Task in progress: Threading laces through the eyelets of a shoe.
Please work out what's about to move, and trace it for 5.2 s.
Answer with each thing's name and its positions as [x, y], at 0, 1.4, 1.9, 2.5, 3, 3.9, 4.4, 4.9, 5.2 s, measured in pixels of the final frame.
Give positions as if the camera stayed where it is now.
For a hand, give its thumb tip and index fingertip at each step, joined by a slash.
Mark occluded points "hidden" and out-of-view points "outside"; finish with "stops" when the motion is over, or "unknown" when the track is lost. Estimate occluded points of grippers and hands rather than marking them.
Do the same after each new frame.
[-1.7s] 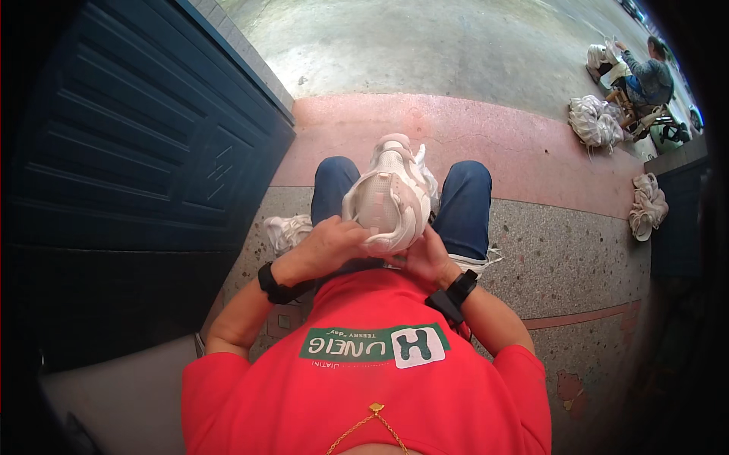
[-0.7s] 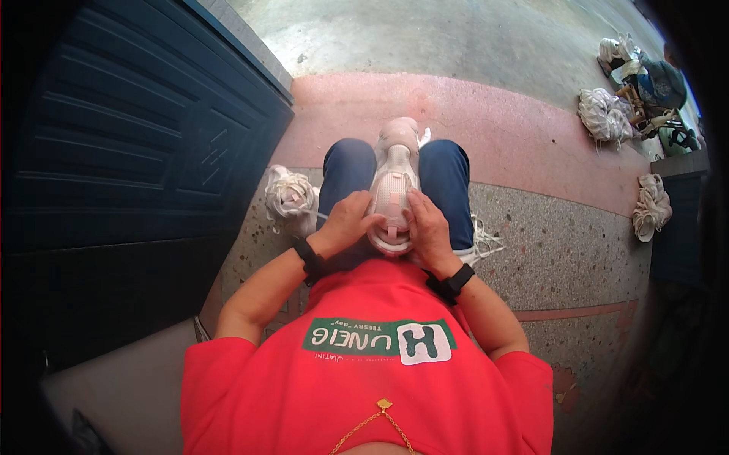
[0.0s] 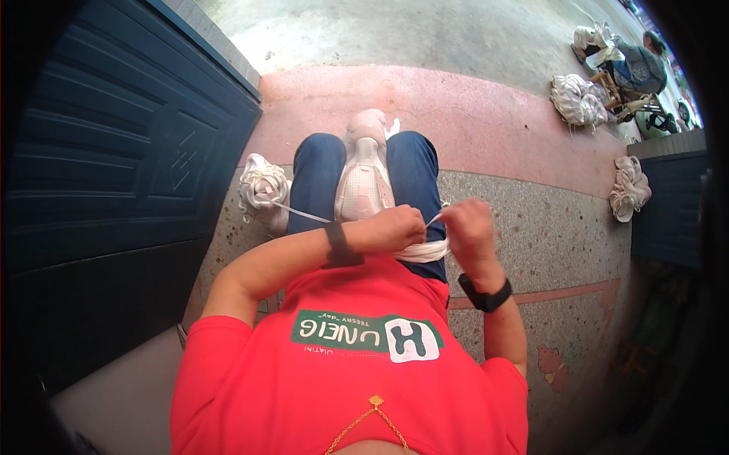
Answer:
white shoelace: [434, 220] [380, 173] [372, 165] [366, 144] [367, 148] [351, 163] [366, 168] stops
left hand: [418, 237]/[418, 235] [366, 171]/[358, 168] [366, 168]/[358, 168] [365, 166]/[369, 151] [359, 167]/[370, 144] [88, 157]/[90, 160] [343, 174]/[346, 179] [339, 167]/[336, 168] [341, 169]/[339, 168]
right hand: [448, 220]/[448, 217] [389, 172]/[387, 175] [382, 172]/[384, 174] [374, 167]/[369, 154] [371, 166]/[368, 161] [638, 240]/[639, 229] [394, 179]/[392, 181] [384, 175]/[386, 175] [385, 170]/[388, 170]

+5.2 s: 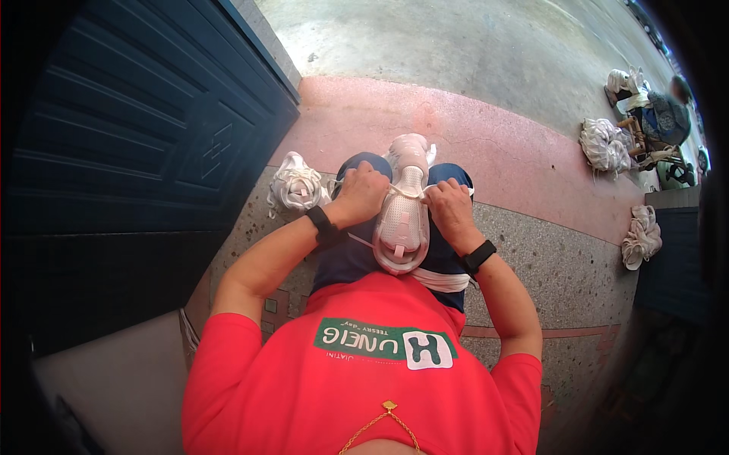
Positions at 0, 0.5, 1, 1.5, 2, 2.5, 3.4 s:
white shoelace: [407, 193] [410, 195] [412, 198] [408, 200] [412, 194] [401, 191] [428, 194]
left hand: [384, 192]/[382, 191] [386, 193]/[386, 193] [395, 204]/[389, 194] [385, 202]/[391, 201] [388, 202]/[392, 200] [389, 200]/[393, 196] [424, 199]/[427, 191]
right hand: [427, 201]/[429, 200] [425, 206]/[431, 206] [424, 209]/[428, 210] [420, 213]/[418, 211] [395, 217]/[394, 210] [394, 203]/[400, 207] [436, 194]/[428, 187]

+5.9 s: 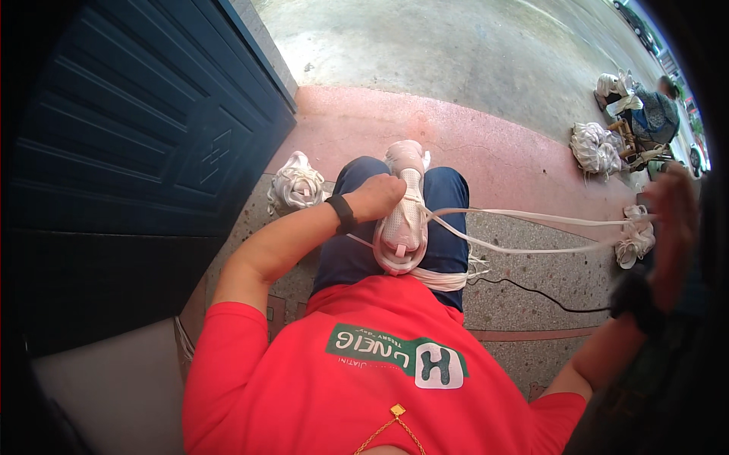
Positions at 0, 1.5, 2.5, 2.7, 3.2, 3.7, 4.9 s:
white shoelace: [431, 214] [412, 200] [402, 199] [401, 198] [402, 198] [404, 198] [396, 200]
left hand: [396, 196]/[393, 196] [212, 50]/[214, 61] [375, 203]/[374, 203] [376, 199]/[375, 203] [381, 198]/[378, 202] [387, 203]/[382, 197] [378, 206]/[379, 204]

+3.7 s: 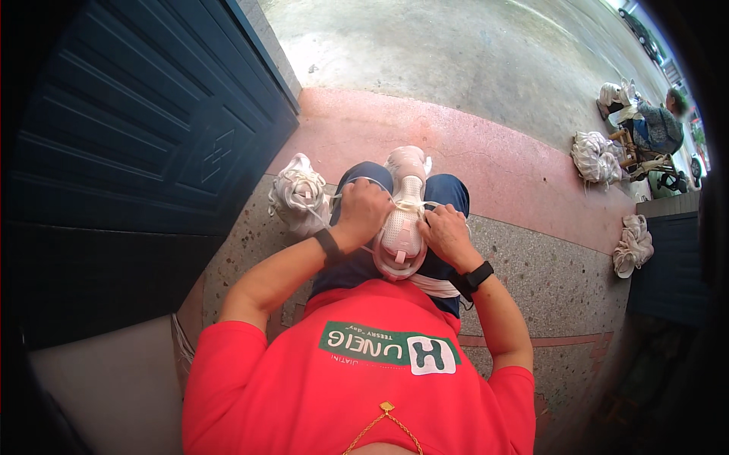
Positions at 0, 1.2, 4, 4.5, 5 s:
white shoelace: [408, 206] [400, 207] [434, 219] [431, 210] [454, 180]
left hand: [391, 210]/[386, 203] [382, 212]/[383, 210] [425, 208]/[422, 209] [434, 203]/[438, 199] [433, 188]/[437, 188]
right hand: [422, 223]/[430, 224] [410, 222]/[410, 221] [686, 143]/[689, 177] unknown

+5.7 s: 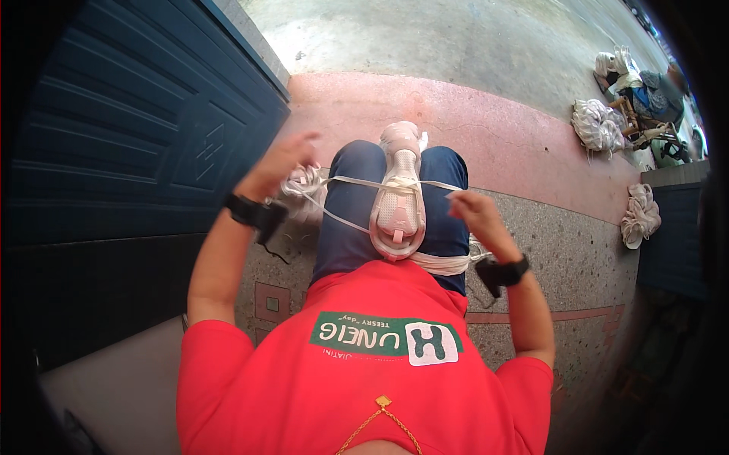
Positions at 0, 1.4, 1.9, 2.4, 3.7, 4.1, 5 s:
white shoelace: [401, 184] [400, 185] [401, 184] [401, 188] [397, 184] [400, 186] [428, 210]
left hand: [312, 151]/[321, 142] [379, 186]/[376, 191] [380, 200]/[370, 197] [370, 198]/[374, 195] [370, 186]/[370, 187] [379, 179]/[377, 181] [412, 185]/[411, 181]
right hand: [461, 201]/[459, 203] [423, 201]/[426, 200] [420, 207]/[428, 206] [424, 207]/[423, 203] [384, 208]/[387, 200] [453, 193]/[456, 211] [578, 96]/[575, 111]

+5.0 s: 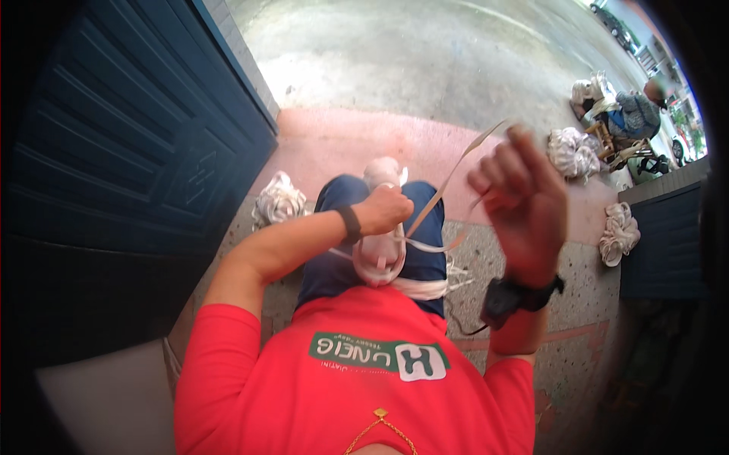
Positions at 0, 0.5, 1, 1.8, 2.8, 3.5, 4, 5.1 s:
white shoelace: [410, 233] [409, 217] [398, 225] [383, 218] [389, 220] [392, 219] [386, 216] [385, 220]
left hand: [396, 215]/[395, 212] [398, 214]/[402, 214] [379, 229]/[382, 229] [341, 197]/[347, 198] [386, 227]/[385, 231] [406, 144]/[406, 148] [319, 62]/[325, 66] [300, 196]/[304, 173]
right hand: [531, 130]/[525, 142] [663, 132]/[676, 161] [639, 201]/[627, 195] [411, 233]/[412, 233] [400, 238]/[399, 223] [425, 205]/[424, 204] [400, 228]/[402, 228] [411, 211]/[409, 216]

